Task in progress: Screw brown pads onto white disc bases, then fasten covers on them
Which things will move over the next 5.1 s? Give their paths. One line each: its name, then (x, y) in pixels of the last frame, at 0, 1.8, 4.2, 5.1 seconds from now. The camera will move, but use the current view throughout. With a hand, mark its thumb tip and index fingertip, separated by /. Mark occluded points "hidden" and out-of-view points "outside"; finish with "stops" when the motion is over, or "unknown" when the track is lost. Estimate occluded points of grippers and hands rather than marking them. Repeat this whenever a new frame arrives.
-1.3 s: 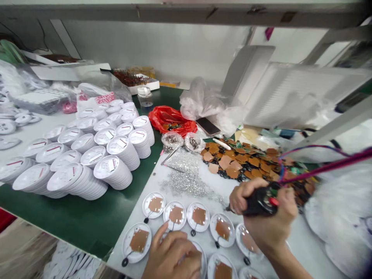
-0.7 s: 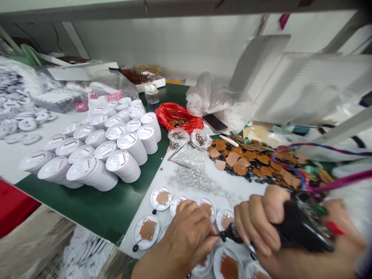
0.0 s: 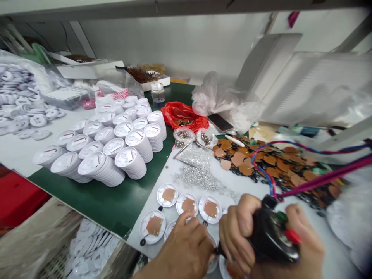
black electric screwdriver: (264, 234) (315, 213) (295, 203) (349, 228)
right hand: (292, 200)/(253, 236) outside/(306, 206) (343, 191)/(286, 198) outside/(349, 223)

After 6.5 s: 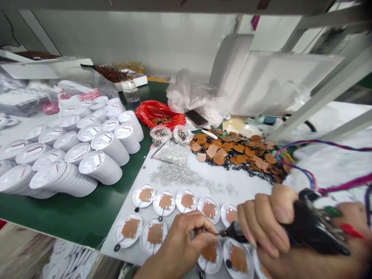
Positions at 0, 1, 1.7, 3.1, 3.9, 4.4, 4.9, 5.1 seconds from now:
black electric screwdriver: (291, 229) hidden hidden (256, 225) (243, 225) (238, 229) (302, 236) (290, 188)
left hand: (214, 237)/(217, 242) (208, 257)/(208, 262) (212, 249)/(208, 258) (218, 244)/(214, 243) (210, 252)/(210, 258) (209, 255)/(209, 260) (203, 250)/(206, 255) unknown

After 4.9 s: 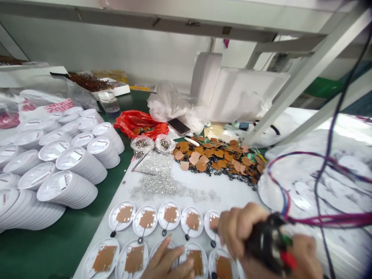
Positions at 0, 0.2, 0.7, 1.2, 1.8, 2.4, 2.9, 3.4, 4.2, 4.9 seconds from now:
black electric screwdriver: (264, 242) (257, 192) (264, 189) (296, 209) (307, 250) (294, 263) (316, 273) outside (281, 264) (252, 197)
right hand: (298, 231)/(241, 237) (293, 180)/(252, 186) (304, 177)/(259, 184) (348, 189)/(291, 203) (340, 222)/(293, 251) (321, 243)/(276, 262) (336, 262)/(306, 264) (340, 272)/outside (302, 249)/(261, 263) (282, 184)/(244, 194)

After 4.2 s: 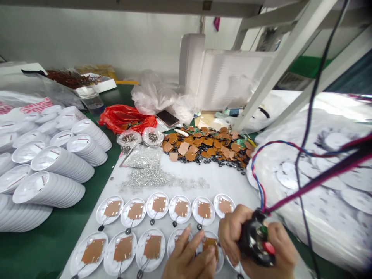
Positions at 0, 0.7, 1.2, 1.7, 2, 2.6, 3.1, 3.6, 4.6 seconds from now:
black electric screwdriver: (253, 239) (228, 179) (240, 186) (272, 210) (279, 248) (272, 256) (287, 258) (274, 255) hidden
left hand: (207, 259)/(211, 263) (215, 254)/(214, 253) (196, 207)/(197, 201) (208, 223)/(207, 234) (220, 259)/(214, 256) (221, 269)/(212, 256) (223, 264)/(215, 266) (219, 268)/(213, 267) (211, 259)/(212, 263)
right hand: (273, 223)/(237, 240) (255, 162)/(221, 177) (280, 161)/(235, 183) (317, 169)/(276, 210) (331, 231)/(266, 255) (301, 242)/(259, 257) (306, 260)/(282, 254) (310, 242)/(262, 257) unknown

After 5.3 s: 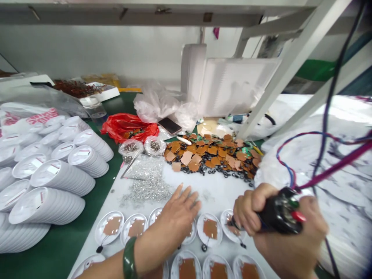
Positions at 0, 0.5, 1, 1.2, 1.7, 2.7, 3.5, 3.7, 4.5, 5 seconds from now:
black electric screwdriver: (273, 214) (221, 188) (262, 208) (267, 215) (277, 258) (273, 274) (247, 209) (262, 218) outside (315, 276)
left hand: (194, 214)/(199, 205) (183, 209)/(193, 212) (212, 219)/(209, 224) (211, 227)/(207, 233) (223, 272)/(215, 273) outside (204, 217)/(204, 216) (213, 221)/(206, 225) outside outside
right hand: (302, 187)/(262, 213) (239, 169)/(216, 185) (305, 181)/(256, 208) (308, 182)/(261, 217) (310, 225)/(263, 261) (292, 244)/(246, 271) (289, 187)/(240, 205) (315, 192)/(257, 215) outside (334, 256)/(288, 274)

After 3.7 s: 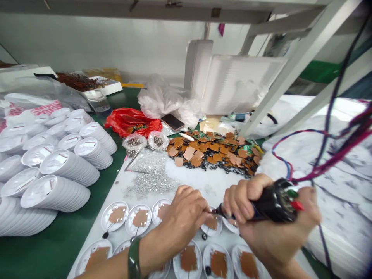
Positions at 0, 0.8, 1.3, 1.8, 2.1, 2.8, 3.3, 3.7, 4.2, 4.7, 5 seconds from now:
black electric screwdriver: (265, 204) (330, 265) (310, 259) (312, 220) (282, 191) (245, 181) (270, 186) (299, 204) (335, 229) (355, 247) (359, 251)
left hand: (214, 212)/(207, 216) (251, 277)/(249, 274) (250, 275)/(248, 273) (248, 265)/(246, 269) (207, 203)/(214, 193) (192, 201)/(204, 194) (221, 204)/(220, 207) (217, 208)/(217, 214) (227, 225)/(227, 227) (234, 234)/(234, 237) (236, 236)/(241, 246)
right hand: (317, 180)/(261, 202) (365, 247)/(308, 262) (329, 242)/(285, 258) outside/(304, 218) (325, 175)/(271, 186) (260, 162)/(236, 175) (312, 166)/(262, 184) (364, 185)/(290, 201) outside/(330, 226) outside/(355, 245) outside/(358, 250)

